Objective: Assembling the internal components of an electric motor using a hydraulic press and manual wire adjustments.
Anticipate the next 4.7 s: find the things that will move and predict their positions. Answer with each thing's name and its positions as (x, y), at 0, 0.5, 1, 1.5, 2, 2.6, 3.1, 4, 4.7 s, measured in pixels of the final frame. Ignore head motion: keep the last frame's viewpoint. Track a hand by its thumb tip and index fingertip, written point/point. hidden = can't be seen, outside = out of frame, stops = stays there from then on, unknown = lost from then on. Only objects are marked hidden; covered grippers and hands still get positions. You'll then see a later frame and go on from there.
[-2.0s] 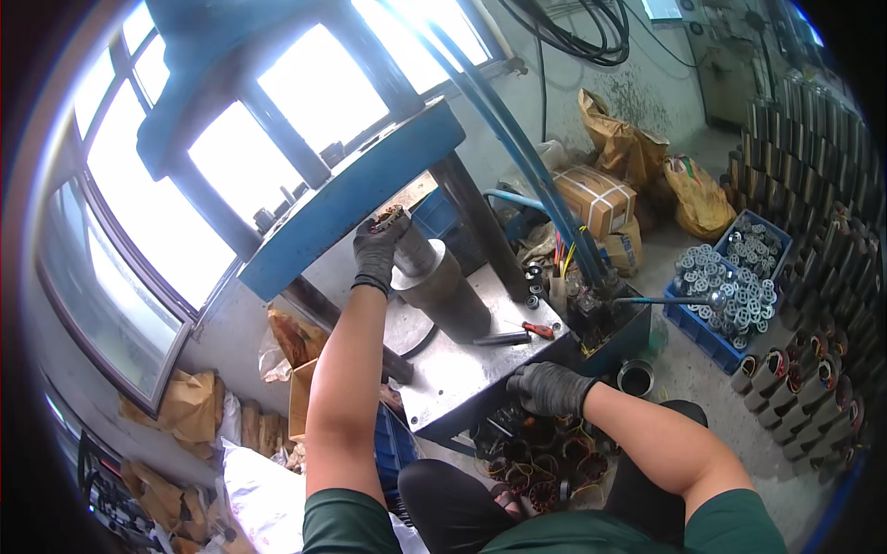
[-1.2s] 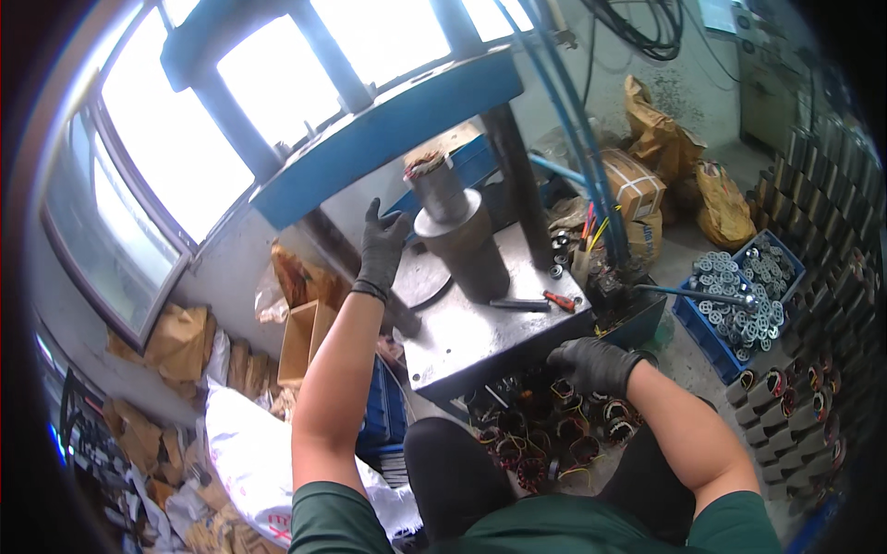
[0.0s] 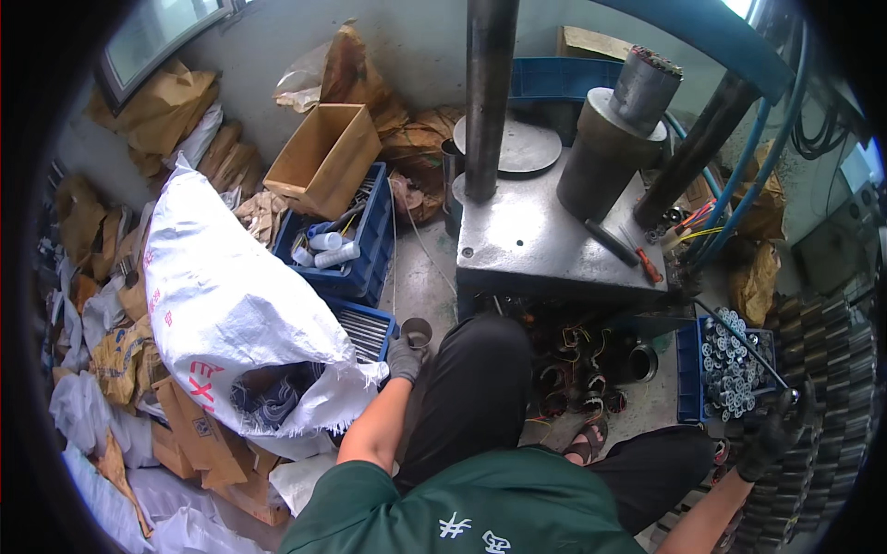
shiny steel motor housing: (416, 334) (376, 260) (532, 136) (631, 61) (685, 50) (651, 20) (646, 24) (629, 28) (637, 32)
blue press lever with ball knob: (746, 346) (740, 310) (724, 292) (719, 298) (721, 295) (724, 294) (740, 309) (718, 327) (709, 352)
left hand: (423, 347)/(407, 339) (342, 274)/(352, 266) (530, 164)/(525, 138) (619, 86)/(582, 38) (667, 94)/(652, 19) (652, 37)/(615, 1) (652, 32)/(614, 8) (639, 86)/(601, 47) (652, 93)/(614, 50)
right hand: (791, 391)/(807, 378) (799, 308)/(815, 308) (796, 269)/(823, 282) (791, 272)/(814, 276) (793, 271)/(812, 277) (799, 277)/(804, 271) (803, 286)/(798, 281) (750, 370)/(752, 362) (717, 421)/(723, 424)

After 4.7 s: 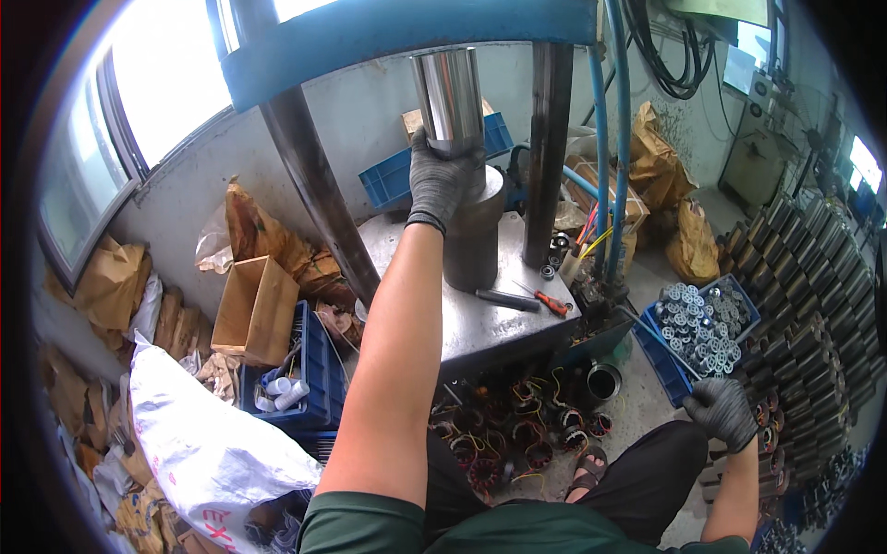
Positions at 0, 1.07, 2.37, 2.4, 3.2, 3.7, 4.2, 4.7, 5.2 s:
shiny steel motor housing: (449, 100) (450, 111) (457, 119) (456, 120) (455, 132) (456, 138) (456, 142) stops
blue press lever with ball knob: (663, 342) (655, 323) (661, 343) stops
left hand: (486, 148)/(441, 125) (481, 147)/(442, 134) (462, 133)/(450, 128) (465, 136)/(447, 130) (477, 145)/(442, 133) (473, 150)/(443, 142) (474, 155)/(443, 147) (475, 157)/(448, 147) (477, 159)/(452, 151)
right hand: (689, 405)/(699, 404) (705, 345)/(701, 339) (684, 402)/(698, 399) (683, 402)/(698, 400) (685, 401)/(698, 399) (703, 387)/(696, 374) (699, 394)/(694, 384) (703, 391)/(695, 382) (704, 387)/(696, 376)

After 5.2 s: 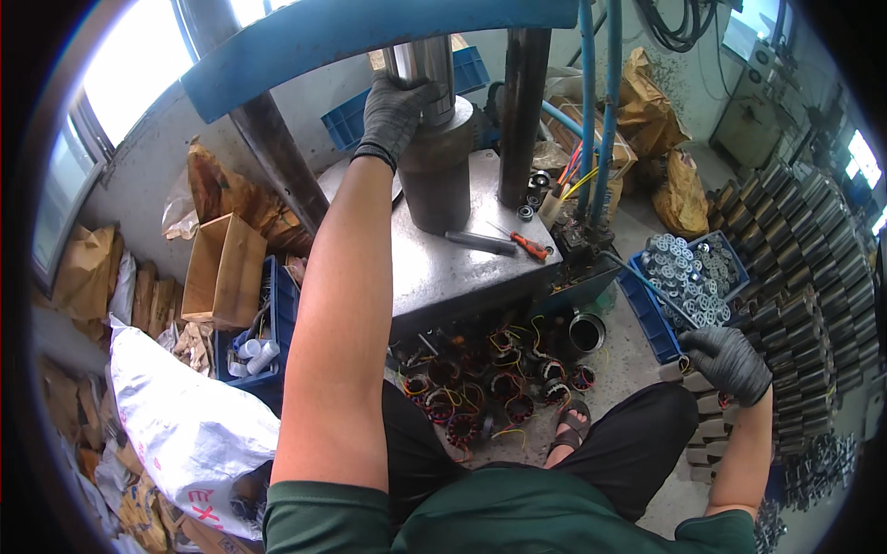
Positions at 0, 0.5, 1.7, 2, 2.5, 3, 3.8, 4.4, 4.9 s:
shiny steel motor housing: (423, 78) (425, 78) (418, 85) (416, 191) (410, 229) (406, 229) (389, 217) (410, 216) (541, 290)
grey metal support sleeve: hidden hidden hidden hidden hidden (450, 244) (474, 98) (430, 93) hidden
blue press lever with ball knob: (656, 291) (654, 286) (666, 210) (671, 225) (679, 279) stops
left hand: (443, 89)/(416, 83) (446, 88)/(419, 87) (450, 109)/(402, 82) (432, 210)/(392, 170) (410, 232)/(411, 214) (404, 230)/(413, 214) (387, 220)/(395, 213) (428, 228)/(408, 206) (519, 308)/(519, 257)
right hand: (697, 349)/(689, 335) (702, 346)/(690, 330) (673, 111)/(699, 123) (697, 148)/(717, 137) (604, 316)/(608, 276) (428, 284)/(447, 201) (448, 132)/(486, 96) (439, 128)/(466, 104) (567, 289)/(554, 269)

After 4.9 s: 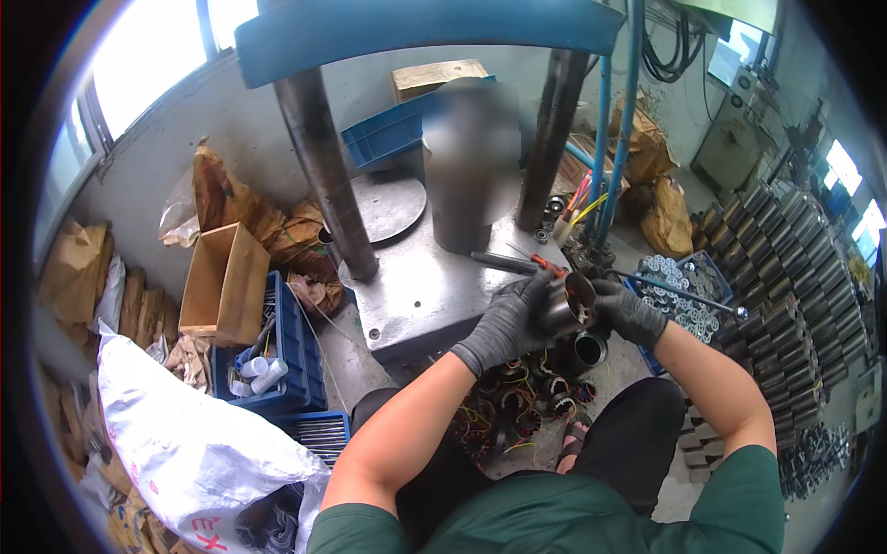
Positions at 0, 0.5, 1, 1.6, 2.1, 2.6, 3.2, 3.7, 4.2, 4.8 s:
shiny steel motor housing: (563, 305) (624, 388) (671, 424) (727, 386) hidden hidden hidden hidden hidden hidden
wound stator with coloured wires: (575, 306) (626, 388) (673, 424) (731, 382) hidden hidden hidden hidden hidden hidden
wound stator with coloured wires: hidden hidden hidden hidden (551, 408) (551, 408) (554, 412) (544, 362) (561, 286) (559, 285)
left hand: (546, 322)/(543, 275) (454, 282)/(451, 264) (454, 275)/(447, 265) (452, 276)/(447, 263) (466, 278)/(460, 264) (457, 282)/(451, 266) (474, 280)/(470, 263) (469, 278)/(464, 259) (540, 305)/(533, 277) (521, 287)/(518, 274)
right hand: (586, 303)/(571, 286) (635, 398)/(634, 396) (673, 431)/(670, 429) (730, 388)/(727, 389) (681, 353)/(676, 354) (566, 395)/(559, 387) (550, 415)/(548, 407) (554, 362)/(557, 336) (572, 294)/(569, 281) (577, 301)/(575, 281)

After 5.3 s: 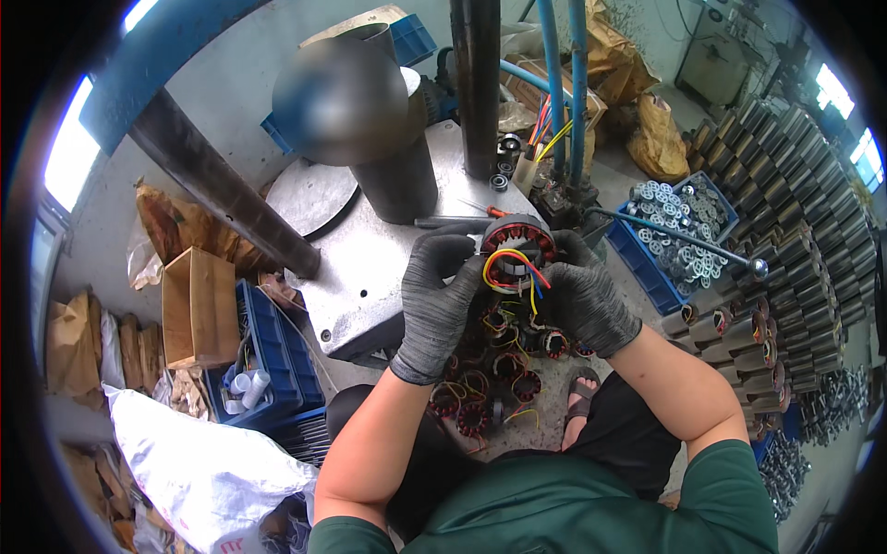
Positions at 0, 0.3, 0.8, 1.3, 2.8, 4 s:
wound stator with coloured wires: (517, 252) (518, 254) (517, 254) (521, 252) (521, 269) (490, 283)
left hand: (475, 258)/(465, 244) (441, 247)/(445, 243) (494, 273)/(486, 243) (493, 296)/(483, 277) (519, 312)/(515, 247) (481, 284)/(477, 251)
right hand: (540, 274)/(539, 242) (545, 270)/(538, 251) (546, 264)/(528, 256) (566, 244)/(542, 235) (556, 249)/(518, 242) (499, 323)/(501, 269)

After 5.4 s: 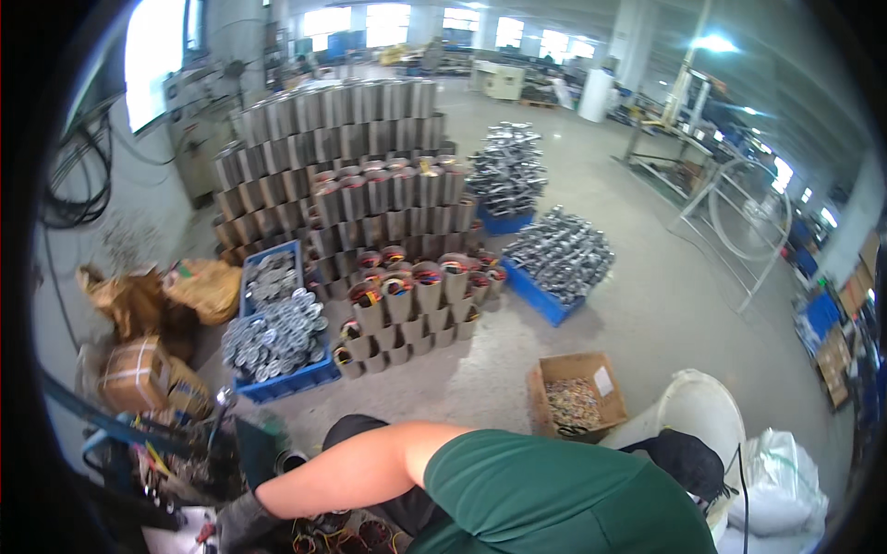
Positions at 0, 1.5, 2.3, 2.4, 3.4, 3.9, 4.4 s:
blue press lever with ball knob: (218, 422) (150, 453) (166, 416) (160, 423) (204, 439) (216, 425) hidden
right hand: (220, 547)/(228, 547) (130, 386)/(133, 375) (111, 367)/(117, 347) (115, 363)/(122, 343) (192, 405)/(191, 389) (276, 521)/(268, 528) (294, 503)/(296, 508)

